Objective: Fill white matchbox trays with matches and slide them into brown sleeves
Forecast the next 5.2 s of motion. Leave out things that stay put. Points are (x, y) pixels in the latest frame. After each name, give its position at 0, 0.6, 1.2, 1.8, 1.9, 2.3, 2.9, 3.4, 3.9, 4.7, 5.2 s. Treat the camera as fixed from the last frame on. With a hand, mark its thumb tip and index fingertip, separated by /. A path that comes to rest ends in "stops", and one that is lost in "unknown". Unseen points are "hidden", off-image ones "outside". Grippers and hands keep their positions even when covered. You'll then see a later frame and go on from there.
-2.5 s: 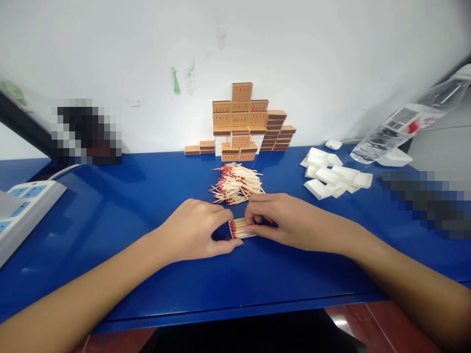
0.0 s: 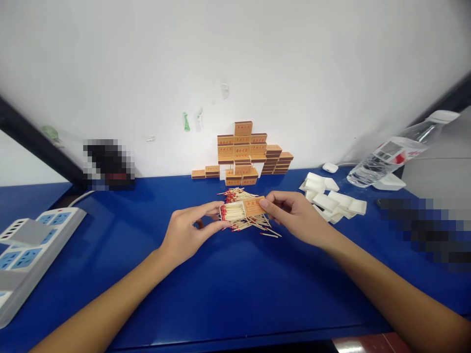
white tray filled with matches: (233, 211) (232, 215) (232, 217) (228, 236) (228, 238) hidden hidden hidden hidden hidden hidden
brown matchbox sleeve: (253, 207) (252, 210) (249, 216) (236, 231) (236, 232) (235, 235) (216, 207) (191, 170) (195, 169) (199, 171) (199, 171)
left hand: (228, 224)/(224, 204) (227, 225)/(226, 208) (231, 230)/(227, 207) (240, 255)/(238, 218) (241, 258)/(240, 218) (244, 264)/(242, 212) (226, 218)/(221, 194) (193, 171)/(190, 172) (193, 170)/(188, 170) (193, 186)/(194, 182) (206, 206)/(224, 198)
right hand: (259, 203)/(272, 218) (261, 203)/(272, 221) (256, 211)/(266, 225) (249, 227)/(238, 220) (249, 228)/(236, 219) (252, 238)/(234, 219) (253, 230)/(239, 208) (262, 212)/(252, 207) (266, 207)/(259, 206) (294, 180)/(289, 182) (307, 216)/(321, 212)

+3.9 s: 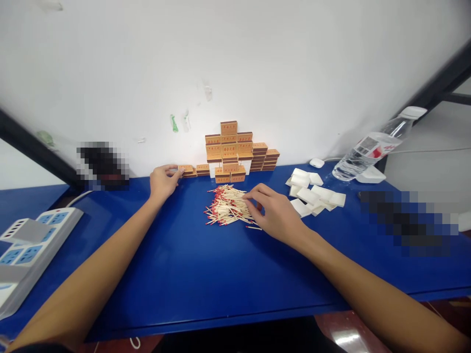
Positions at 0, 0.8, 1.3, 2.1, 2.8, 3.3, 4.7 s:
white matchbox tray: (301, 208) (301, 208) (297, 212) (284, 220) (234, 246) (234, 244) (229, 233)
left hand: (184, 170)/(180, 170) (182, 184)/(185, 181) (194, 203)/(210, 195) (220, 235)/(225, 229) (235, 265)/(233, 233) (230, 253)/(229, 238) (227, 240)/(223, 230)
right hand: (249, 202)/(244, 202) (277, 177)/(273, 179) (290, 210)/(303, 206) (288, 228)/(289, 214) (236, 260)/(234, 240) (232, 200)/(228, 195) (240, 235)/(242, 239)

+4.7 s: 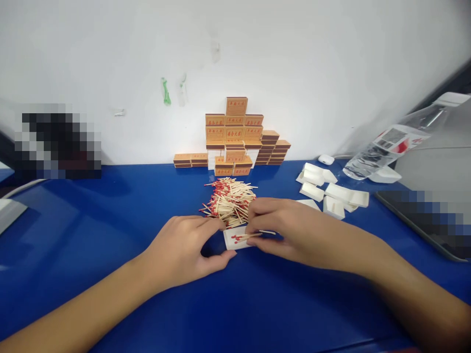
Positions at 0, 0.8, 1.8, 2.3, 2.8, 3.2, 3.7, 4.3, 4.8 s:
white matchbox tray: (238, 237) (238, 240) (237, 239) (242, 244) (243, 247) stops
small bunch of red-tipped matches: (247, 236) (241, 244) (239, 246) (243, 251) (243, 253) (244, 254) (244, 254) hidden hidden
red-tipped match: hidden hidden hidden (267, 230) (268, 230) (245, 238) (244, 243) hidden hidden
left hand: (231, 247)/(225, 233) (231, 250)/(227, 236) (230, 249)/(227, 233) (231, 254)/(229, 238) (231, 256)/(231, 238) (232, 257)/(230, 242) (232, 257)/(231, 240) (232, 256)/(231, 239) (232, 260)/(233, 242)
right hand: (251, 239)/(252, 245) (255, 244)/(252, 250) (247, 240)/(252, 247) (272, 227)/(281, 224) (278, 232)/(284, 236) (252, 242)/(256, 244) (275, 232)/(278, 236) (273, 211)/(276, 215) (258, 239)/(265, 243)

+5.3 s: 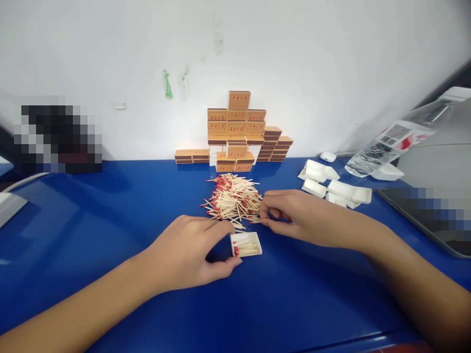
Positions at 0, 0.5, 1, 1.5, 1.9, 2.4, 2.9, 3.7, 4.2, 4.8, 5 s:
white matchbox tray: (246, 244) (246, 245) (246, 244) (246, 245) (246, 244) (245, 243) (246, 244) (245, 243) (245, 240) (242, 226) (243, 225)
red-tipped match: (257, 221) (255, 220) (262, 219) (250, 240) (252, 238) (250, 239) hidden hidden hidden hidden hidden
left hand: (234, 256)/(234, 237) (234, 256)/(234, 237) (234, 256)/(232, 238) (235, 255)/(232, 237) (235, 256)/(232, 238) (234, 255)/(232, 237) (236, 256)/(232, 240) (235, 255)/(235, 235) (235, 253)/(231, 235) (236, 238)/(228, 221) (236, 239)/(228, 222)
right hand: (266, 220)/(274, 224) (263, 219)/(271, 221) (268, 217)/(279, 223) (260, 232)/(266, 236) (268, 235)/(270, 234) (266, 237)/(274, 242) (252, 237)/(254, 242) (254, 224)/(246, 224) (249, 217)/(251, 219) (252, 220)/(250, 222) (253, 222)/(254, 228)

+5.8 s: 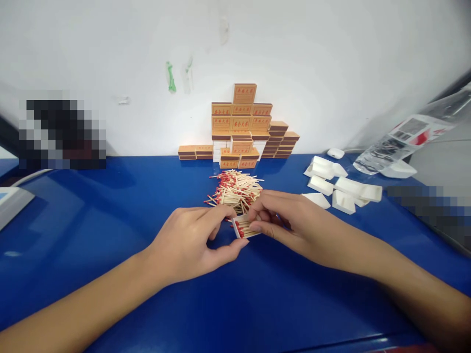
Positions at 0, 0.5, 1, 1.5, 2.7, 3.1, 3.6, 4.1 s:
white matchbox tray: (247, 227) (245, 220) (231, 194) (237, 201) (249, 222) (247, 217) (249, 219) (250, 225)
red-tipped match: hidden hidden (240, 228) (241, 228) (250, 219) hidden hidden hidden
left hand: (242, 240)/(235, 222) (238, 233)/(232, 215) (223, 208)/(217, 192) (230, 214)/(224, 197) (240, 236)/(238, 215) (238, 231)/(236, 210) (240, 232)/(239, 208) (245, 239)/(242, 216)
right hand: (253, 223)/(258, 228) (258, 218)/(266, 230) (252, 222)/(258, 225) (248, 227)/(255, 230) (258, 221)/(261, 218) (264, 213)/(270, 220) (263, 215)/(267, 218) (261, 218)/(263, 222)

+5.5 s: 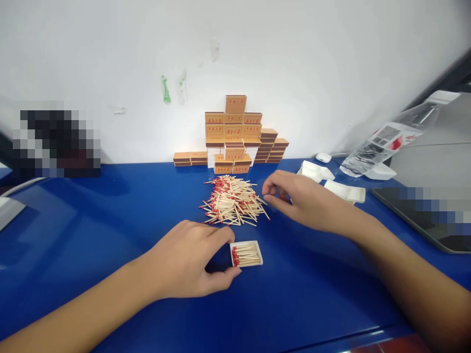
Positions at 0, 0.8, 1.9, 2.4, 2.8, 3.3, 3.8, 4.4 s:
white matchbox tray: (247, 254) (246, 250) (240, 238) (241, 236) (242, 238) (244, 241) (241, 239) (243, 246)
small bunch of red-tipped matches: hidden (253, 207) (240, 234) (241, 235) (239, 234) (241, 237) (241, 237) (243, 243)
left hand: (234, 266)/(230, 249) (233, 262)/(231, 246) (231, 248)/(225, 235) (231, 249)/(225, 236) (231, 249)/(228, 234) (231, 252)/(229, 237) (231, 250)/(227, 236) (233, 255)/(228, 241)
right hand: (268, 197)/(267, 197) (256, 209)/(259, 212) (247, 232)/(247, 237) (252, 230)/(258, 235) (250, 231)/(252, 236) (244, 230)/(238, 230) (252, 219)/(253, 224) (254, 222)/(256, 217)

